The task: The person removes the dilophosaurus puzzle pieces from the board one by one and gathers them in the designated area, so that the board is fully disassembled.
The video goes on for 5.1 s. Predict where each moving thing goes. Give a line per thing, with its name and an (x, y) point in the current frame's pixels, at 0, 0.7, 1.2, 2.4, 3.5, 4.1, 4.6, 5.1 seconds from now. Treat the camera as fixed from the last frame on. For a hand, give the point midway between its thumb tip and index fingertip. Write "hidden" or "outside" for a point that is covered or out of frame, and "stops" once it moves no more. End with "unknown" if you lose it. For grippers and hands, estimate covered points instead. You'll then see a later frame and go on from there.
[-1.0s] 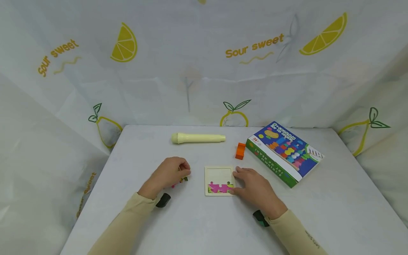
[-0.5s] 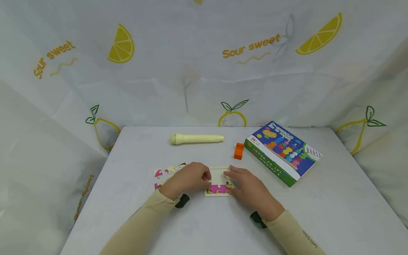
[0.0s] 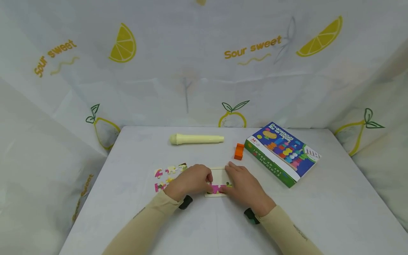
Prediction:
pink and green corner puzzle piece: (210, 190) (211, 189) (212, 188) (213, 190) (159, 199) stops
left hand: (216, 189) (216, 190) (217, 189) (217, 187) (162, 196) (163, 193) (220, 188) (224, 192)

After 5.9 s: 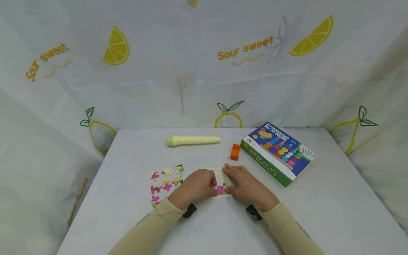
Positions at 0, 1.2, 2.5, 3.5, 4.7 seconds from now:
pink edge puzzle piece: (219, 190) (213, 187) (170, 195) hidden (169, 196)
left hand: (220, 192) (215, 185) (171, 195) (217, 187) (230, 186)

